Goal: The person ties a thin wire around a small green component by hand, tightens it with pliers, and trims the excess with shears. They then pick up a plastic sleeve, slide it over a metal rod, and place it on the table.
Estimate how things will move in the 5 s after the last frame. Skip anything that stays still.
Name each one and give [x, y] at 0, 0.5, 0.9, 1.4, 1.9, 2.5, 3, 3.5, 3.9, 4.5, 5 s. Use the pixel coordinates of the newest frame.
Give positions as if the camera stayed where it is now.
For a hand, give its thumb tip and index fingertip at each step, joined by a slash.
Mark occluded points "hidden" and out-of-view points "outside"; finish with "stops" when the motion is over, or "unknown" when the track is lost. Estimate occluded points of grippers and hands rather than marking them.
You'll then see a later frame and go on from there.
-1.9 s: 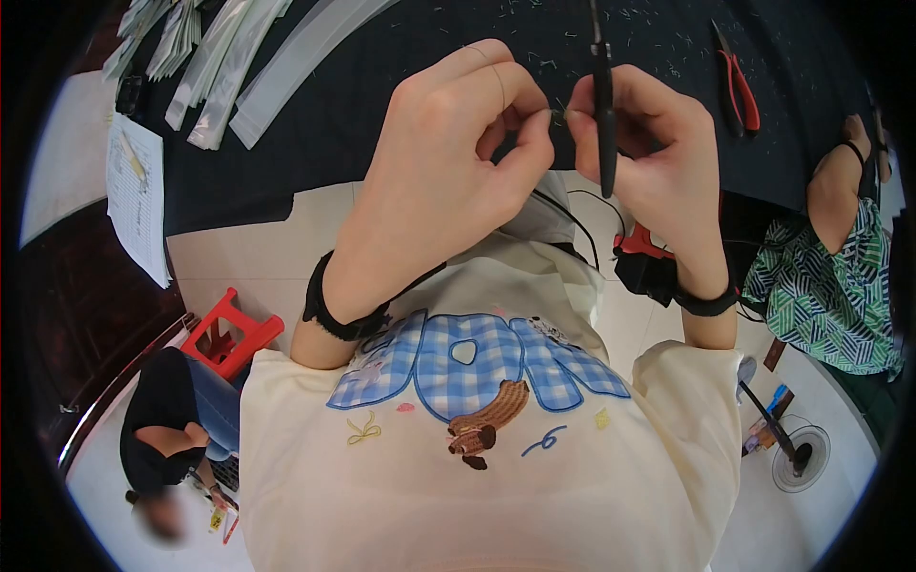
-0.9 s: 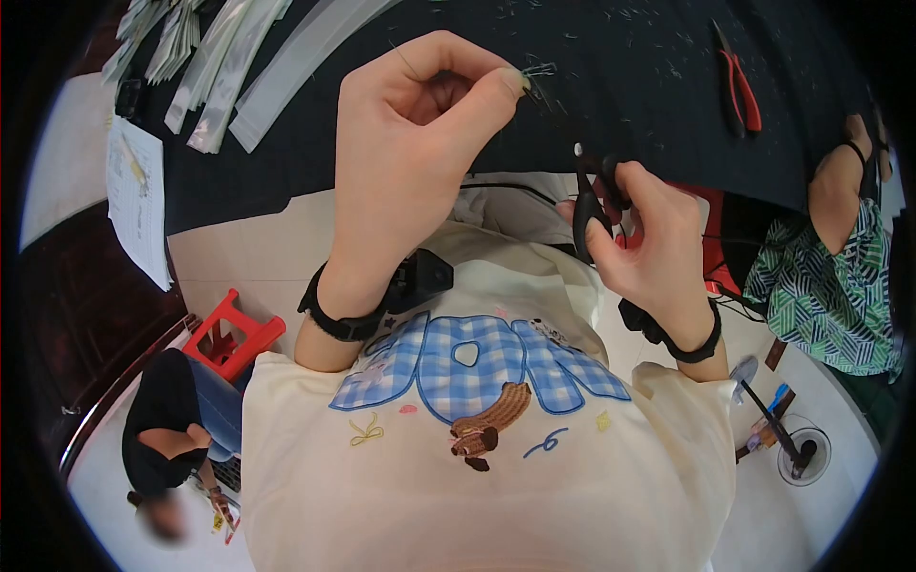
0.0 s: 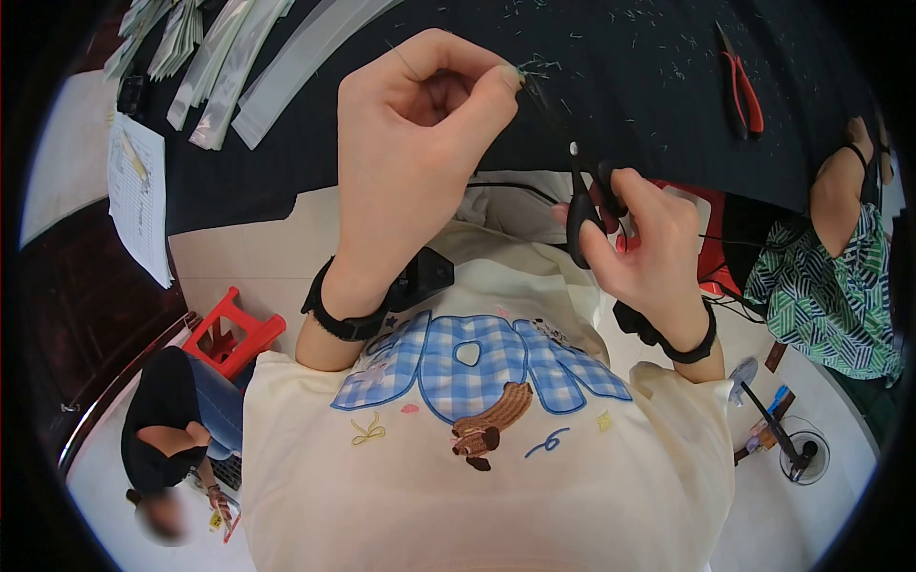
black scissors: [580, 166] [582, 161] [579, 157] [578, 156] [575, 151] [576, 170] [568, 153] [567, 153] [565, 151] [560, 145] [566, 153]
left hand: [512, 81]/[513, 79] [513, 92]/[512, 93] [504, 96]/[506, 91] [501, 94]/[504, 88] [496, 93]/[501, 86] [507, 87]/[507, 84] [508, 85]/[503, 89] [505, 90]/[503, 86] [500, 89]/[497, 84] stops
right hand: [571, 218]/[606, 204] [574, 215]/[608, 202] [589, 203]/[618, 212] [591, 203]/[623, 215] [573, 205]/[612, 209] [564, 218]/[600, 215] [560, 202]/[596, 192] [566, 202]/[595, 193] [566, 202]/[595, 196] [563, 197]/[593, 193] [552, 207]/[587, 221]

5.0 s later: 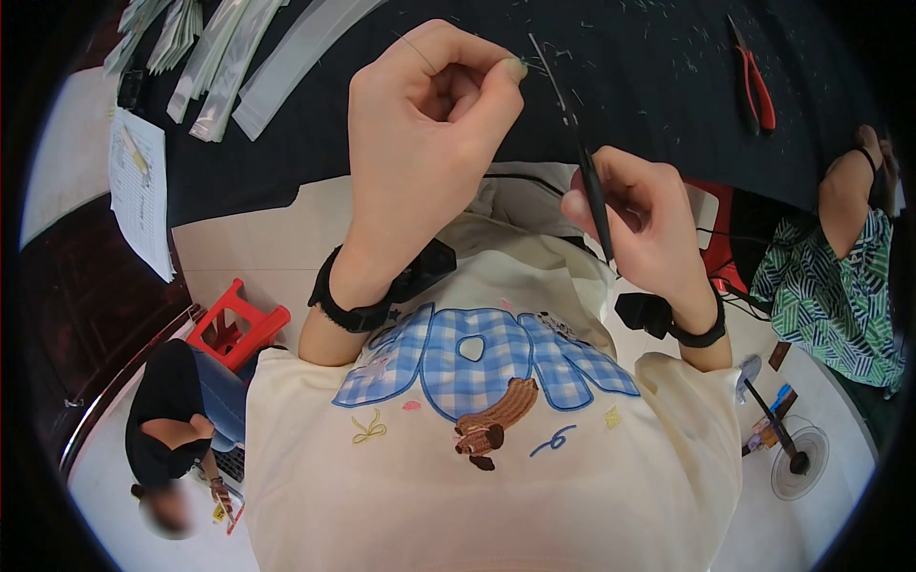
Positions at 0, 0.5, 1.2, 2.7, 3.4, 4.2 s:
black scissors: [578, 143] [708, 86] [699, 56] [660, 20] [645, 12] [645, 12]
small green component with thin wire: [521, 63] [567, 67] [593, 110] [549, 54] [551, 55] [554, 62]
left hand: [507, 77]/[512, 72] [527, 82]/[538, 68] [546, 114]/[572, 100] [534, 64]/[538, 64] [532, 70]/[531, 63] [540, 75]/[542, 69]
right hand: [563, 199]/[599, 214] [634, 129]/[615, 122] [633, 121]/[610, 113] [679, 45]/[697, 29] [634, 65]/[596, 48] [610, 79]/[610, 34]

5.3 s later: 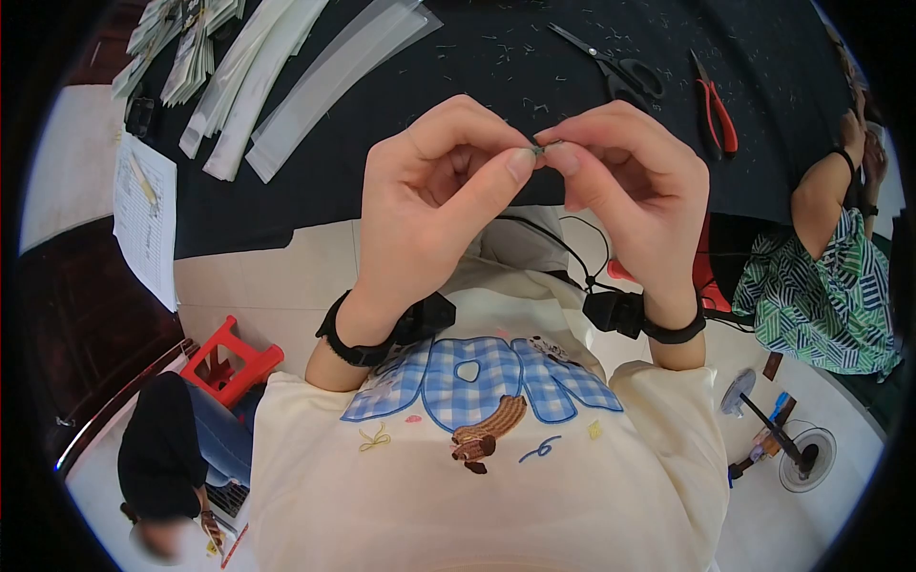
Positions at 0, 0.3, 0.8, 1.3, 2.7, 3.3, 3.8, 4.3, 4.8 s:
small green component with thin wire: [538, 149] [543, 151] [535, 153] [526, 164] [524, 167] [525, 174] [537, 169] [541, 158] [527, 167]
left hand: [521, 168]/[527, 158] [523, 172]/[521, 138] [504, 169]/[509, 157] [500, 152]/[504, 151] [501, 161]/[519, 173] [486, 164]/[499, 171] [500, 160]/[510, 150] [513, 167]/[524, 158] [506, 166]/[520, 169]
right hand: [554, 163]/[550, 135] [560, 163]/[551, 142] [551, 168]/[545, 153] [547, 178]/[541, 162] [548, 178]/[537, 160] [543, 185]/[537, 167] [553, 183]/[549, 162] [558, 174]/[552, 158] [547, 176]/[536, 157]

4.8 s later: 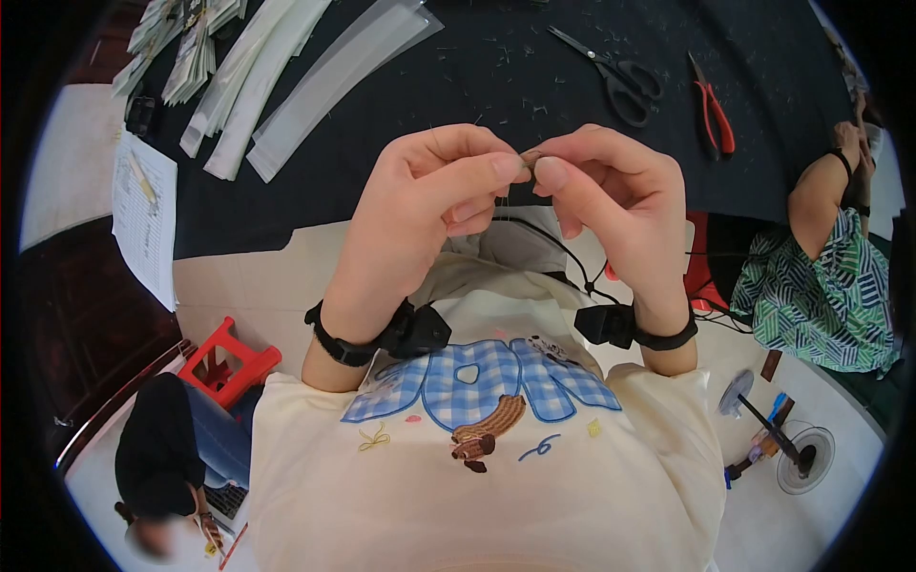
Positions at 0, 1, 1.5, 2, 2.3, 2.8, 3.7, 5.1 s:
small green component with thin wire: [528, 166] [556, 145] [656, 69] hidden hidden hidden hidden hidden
left hand: [508, 164]/[521, 167] [443, 115]/[505, 143] [367, 105]/[383, 158] [335, 38]/outside outside outside outside outside
right hand: [547, 174]/[536, 156] [571, 149]/[559, 133] [670, 71]/[662, 65] unknown

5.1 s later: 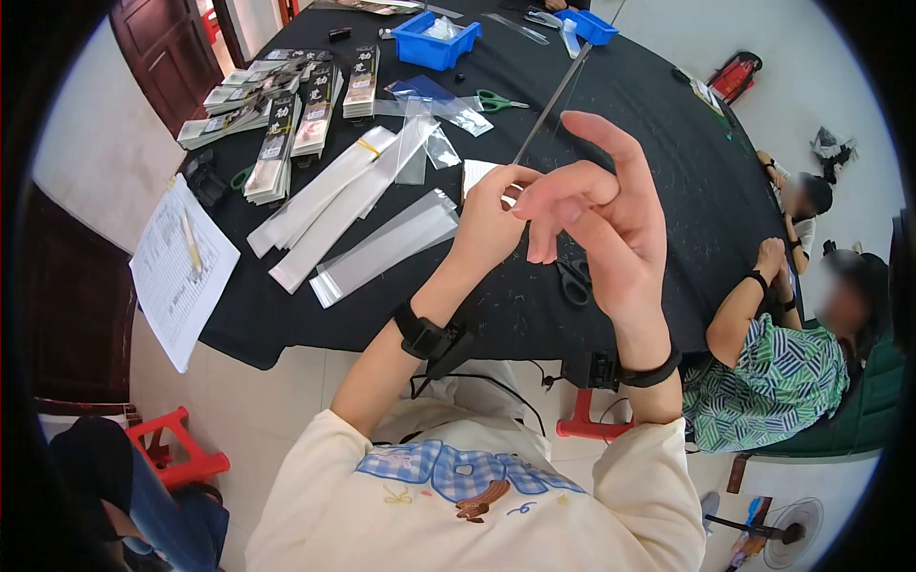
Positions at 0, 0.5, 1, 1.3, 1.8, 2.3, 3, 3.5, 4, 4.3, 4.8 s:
clear plastic sleeve: [385, 247] [385, 247] [385, 247] [385, 247] [385, 247] [385, 247] [385, 247] [389, 254] [409, 250] [513, 257] [611, 209]
left hand: [538, 198]/[541, 189] [534, 189]/[541, 184] [533, 186]/[542, 184] [533, 186]/[542, 185] [533, 188]/[543, 186] [532, 189]/[543, 187] [532, 191]/[539, 184] [536, 191]/[542, 185] [534, 190]/[540, 184] [531, 184]/[535, 179] [529, 179]/[534, 175]
right hand: [572, 204]/[569, 117] [575, 236]/[577, 153] [610, 210]/[569, 153] [604, 218]/[565, 160] [611, 241]/[579, 191] [606, 243]/[584, 213] [477, 265]/[464, 234] [448, 262]/[434, 245] [463, 265]/[455, 251] [553, 281]/[551, 273] [634, 217]/[617, 218]

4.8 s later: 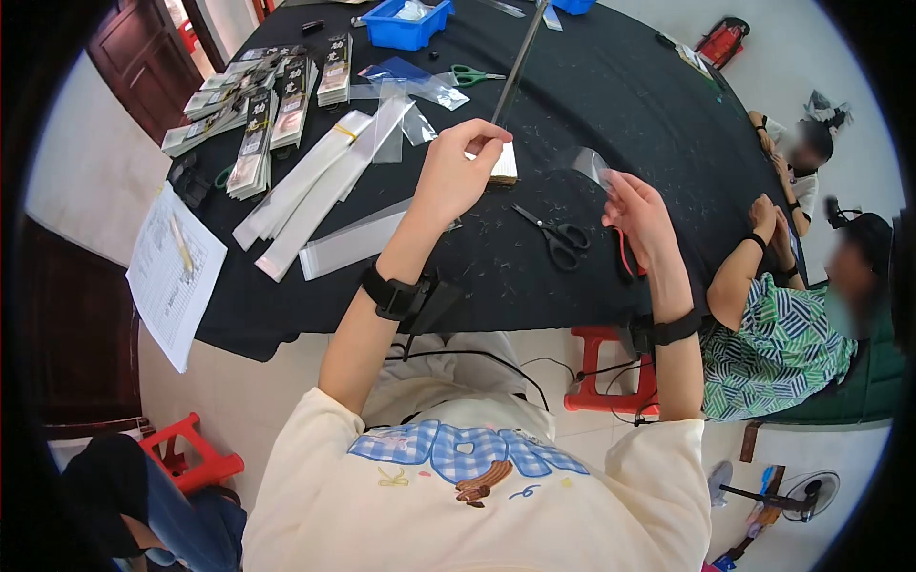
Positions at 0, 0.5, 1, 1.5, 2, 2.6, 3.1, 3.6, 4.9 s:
clear plastic sleeve: [593, 169] [621, 154] [632, 103] [639, 47] [616, 4] outside outside outside [531, 35]
right hand: [616, 174]/[600, 177] [626, 155]/[612, 145] [635, 104]/[623, 115] [644, 50]/[624, 46] outside/[606, 9] outside outside outside [503, 85]/[512, 85]

